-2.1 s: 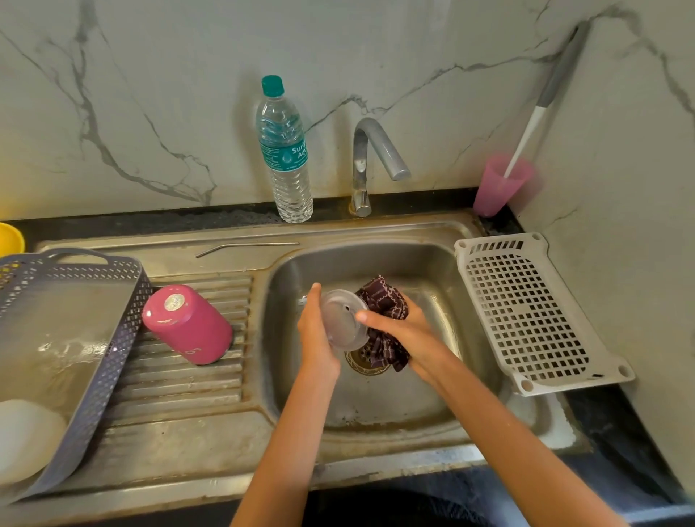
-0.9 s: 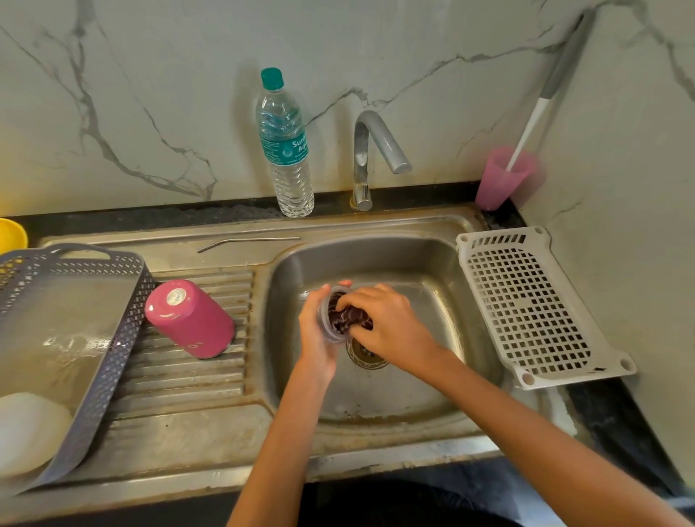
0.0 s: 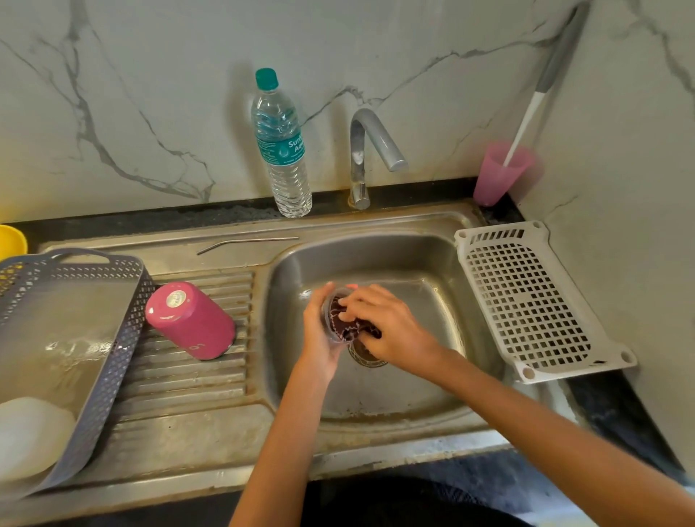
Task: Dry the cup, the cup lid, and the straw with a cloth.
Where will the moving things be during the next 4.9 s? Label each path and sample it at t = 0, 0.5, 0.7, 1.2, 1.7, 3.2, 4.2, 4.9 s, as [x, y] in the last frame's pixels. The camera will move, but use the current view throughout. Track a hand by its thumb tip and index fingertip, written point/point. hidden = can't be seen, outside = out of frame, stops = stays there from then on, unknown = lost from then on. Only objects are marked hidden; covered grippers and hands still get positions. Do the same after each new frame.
clear plastic cup lid: [335, 315] [332, 320] [338, 317] [339, 323] [339, 321] hidden [220, 264] [220, 264]
dark plaid cloth: [350, 319] [362, 348] [372, 335] [358, 299] [353, 305] [364, 306] [361, 308] [377, 285]
bent metal straw: [248, 240] [248, 240] [248, 240] [248, 240] [248, 240] [248, 240] [230, 228] [337, 285]
left hand: [337, 285]/[359, 292] [338, 293]/[354, 295] [339, 288]/[359, 293] [317, 278]/[343, 292] [325, 279]/[359, 305] [244, 249]/[213, 251] [255, 240]/[270, 225] [337, 244]/[335, 232]
right hand: [361, 329]/[343, 317] [349, 328]/[331, 307] [360, 322]/[348, 319] [366, 301]/[346, 286] [361, 312]/[342, 293] [359, 298]/[347, 283] [356, 295]/[347, 280] [395, 254]/[379, 242]

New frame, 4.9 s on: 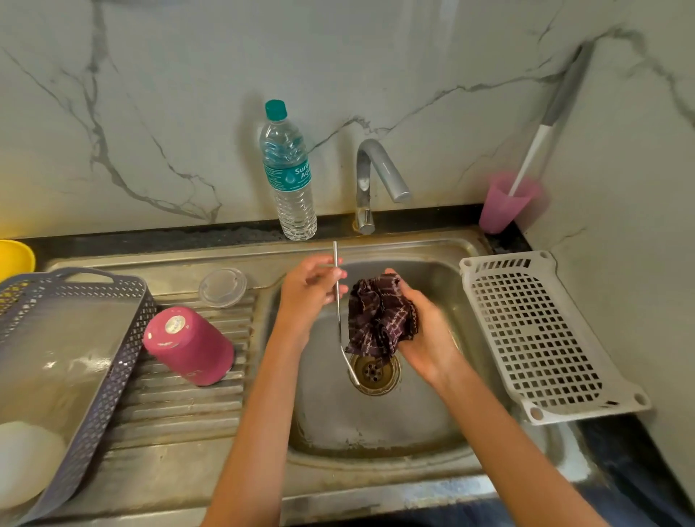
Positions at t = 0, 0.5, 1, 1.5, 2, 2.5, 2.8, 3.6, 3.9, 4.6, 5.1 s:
dark plaid cloth: [380, 315] [386, 295] [383, 300] [365, 339] [382, 361] [394, 407] [386, 346] [401, 306] [393, 329] [386, 323] [375, 324]
bent metal straw: [339, 315] [357, 331] [350, 343] [347, 342] [359, 338] [309, 293] [329, 318] [312, 302] [251, 244] [234, 266] [238, 266]
left hand: [340, 273]/[339, 260] [358, 283]/[358, 281] [365, 290]/[367, 290] [338, 284]/[342, 279] [342, 285]/[346, 281] [280, 261]/[284, 260] [326, 275]/[325, 275] [332, 293]/[332, 295] [283, 248]/[292, 241] [269, 255]/[257, 242] [355, 302]/[363, 304]
right hand: [399, 285]/[383, 271] [380, 273]/[384, 246] [381, 257]/[379, 248] [332, 310]/[338, 288] [347, 342]/[342, 320] [360, 394]/[352, 368] [360, 325]/[371, 308] [389, 275]/[403, 265] [379, 295]/[392, 289] [381, 289]/[390, 286] [394, 282]/[371, 295]

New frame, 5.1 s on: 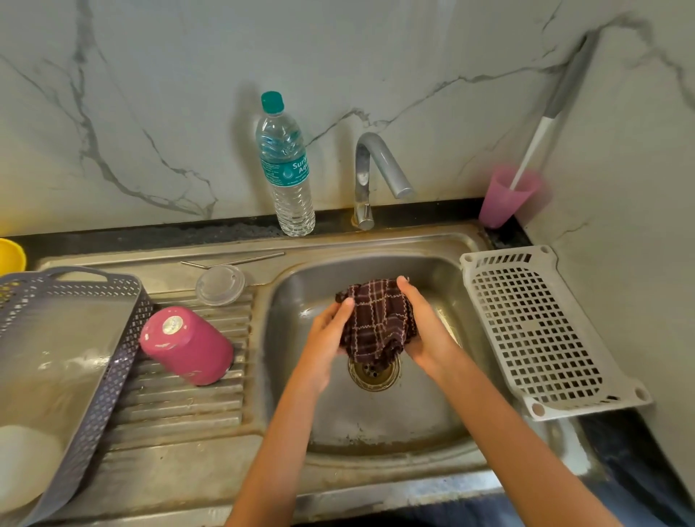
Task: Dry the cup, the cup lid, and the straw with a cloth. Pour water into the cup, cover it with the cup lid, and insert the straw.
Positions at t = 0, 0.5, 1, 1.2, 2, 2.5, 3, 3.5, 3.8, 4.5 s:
dark plaid cloth: [376, 322] [372, 334] [413, 335] [422, 324] [393, 339] [390, 311] [451, 289] [521, 279] [523, 283] [532, 285]
left hand: [356, 300]/[364, 302] [346, 303]/[363, 307] [363, 312]/[399, 321] [382, 317]/[397, 312] [391, 341]/[366, 314] [382, 306]/[348, 286] [438, 286]/[429, 278] [511, 279]/[491, 265] [514, 280]/[504, 262] [385, 301]/[381, 295]
right hand: [396, 279]/[372, 292] [404, 361]/[395, 283] [433, 283]/[426, 282] [436, 265]/[420, 273] [410, 342]/[406, 305] [399, 295]/[397, 274] [460, 285]/[474, 261] [538, 279]/[552, 256] [540, 291]/[537, 274] [466, 270]/[455, 260]

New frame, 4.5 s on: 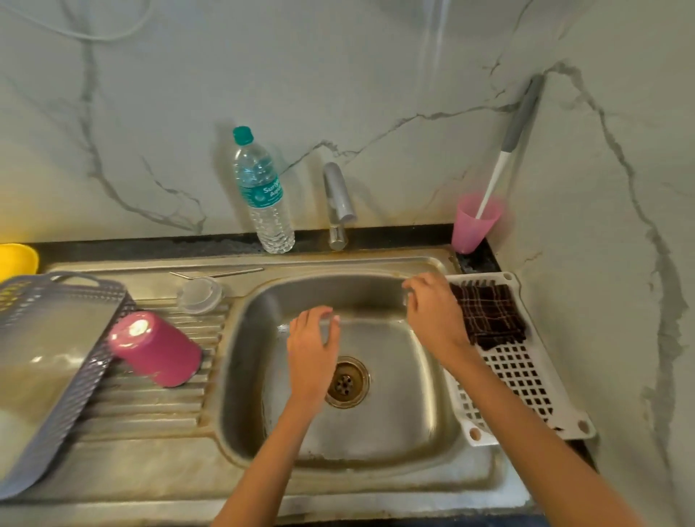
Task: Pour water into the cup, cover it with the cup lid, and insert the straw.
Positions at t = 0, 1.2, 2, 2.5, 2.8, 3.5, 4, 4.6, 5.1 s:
clear water bottle with teal label: [262, 193] [265, 214] [288, 313] [272, 317] [266, 305] [266, 296] [296, 307] [315, 328] [307, 329]
teal bottle cap: [242, 135] [253, 150] [274, 249] [267, 218] [291, 238] stops
left hand: [334, 317]/[333, 311] [288, 217]/[257, 196] [314, 321]/[282, 287] [296, 325]/[268, 295] [289, 310]/[262, 284] [287, 301]/[260, 277] [321, 319]/[286, 280] [195, 362]/[200, 309] [155, 355]/[165, 331]
right hand: [413, 291]/[406, 281] [234, 152]/[250, 147] [268, 261]/[258, 254] [261, 226]/[256, 217] [284, 242]/[293, 235] [299, 268]/[290, 240] [275, 347]/[298, 292] [290, 356]/[314, 310] [283, 358]/[305, 314]

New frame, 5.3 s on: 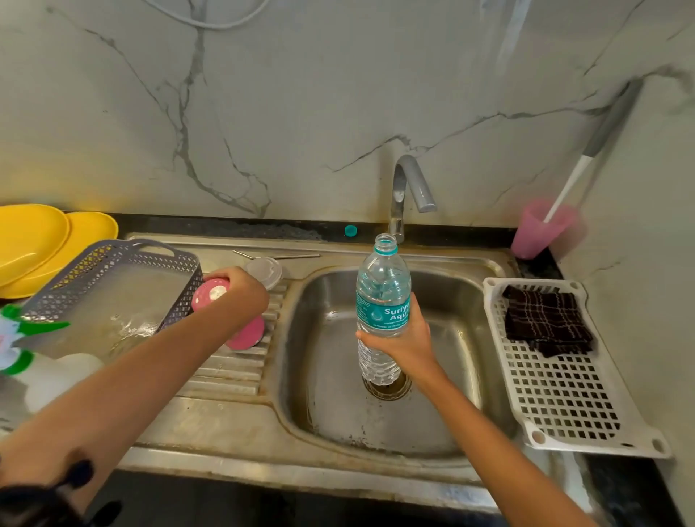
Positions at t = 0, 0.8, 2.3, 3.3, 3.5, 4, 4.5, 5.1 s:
pink steel tumbler: [228, 312] [343, 294] [362, 303] [363, 306] stops
clear water bottle with teal label: [383, 312] [435, 296] [460, 263] [462, 263] [462, 264] [462, 263] stops
left hand: [224, 314]/[228, 293] [362, 329]/[335, 265] [374, 339]/[355, 281] [375, 340]/[356, 283] [378, 340]/[358, 284] [380, 341]/[359, 285] [380, 344]/[360, 287] [378, 346]/[357, 290]
right hand: [358, 336]/[383, 296] [420, 329]/[427, 269] [460, 286]/[455, 235] [464, 284]/[455, 232] [467, 284]/[456, 233] [468, 286]/[454, 234] stops

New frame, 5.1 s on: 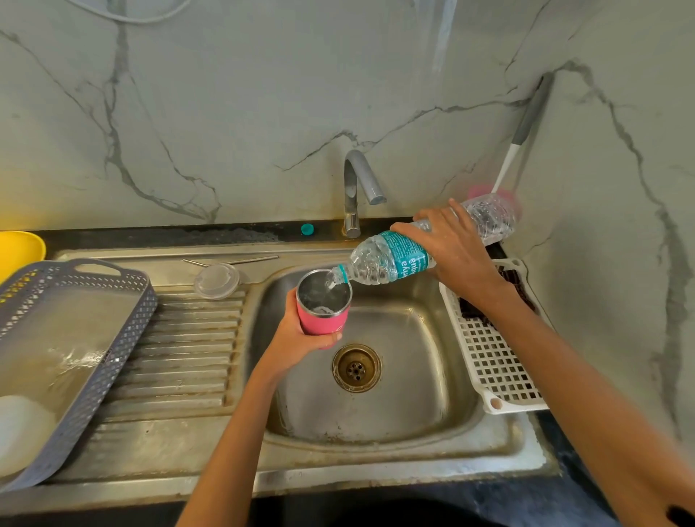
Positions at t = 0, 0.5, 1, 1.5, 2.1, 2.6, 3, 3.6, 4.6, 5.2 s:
pink steel tumbler: [324, 305] [322, 305] [324, 307] [321, 306] [273, 314] [195, 328] [189, 327] stops
clear water bottle with teal label: [409, 251] [409, 253] [408, 253] [408, 256] [367, 274] [351, 305] [348, 305] [345, 308] [286, 254] [291, 257]
left hand: [342, 340]/[316, 287] [341, 339]/[315, 287] [343, 342]/[318, 291] [342, 342]/[314, 288] [303, 349]/[264, 298] [235, 348]/[183, 316] [226, 345]/[183, 316] [307, 382]/[245, 343] [314, 281]/[279, 261] [315, 286]/[281, 261]
right hand: [419, 271]/[401, 224] [417, 273]/[400, 225] [418, 273]/[400, 225] [414, 276]/[401, 229] [359, 305]/[361, 246] [338, 332]/[349, 284] [332, 332]/[347, 283] [325, 336]/[343, 283] [314, 237]/[299, 220] [302, 230]/[304, 226]

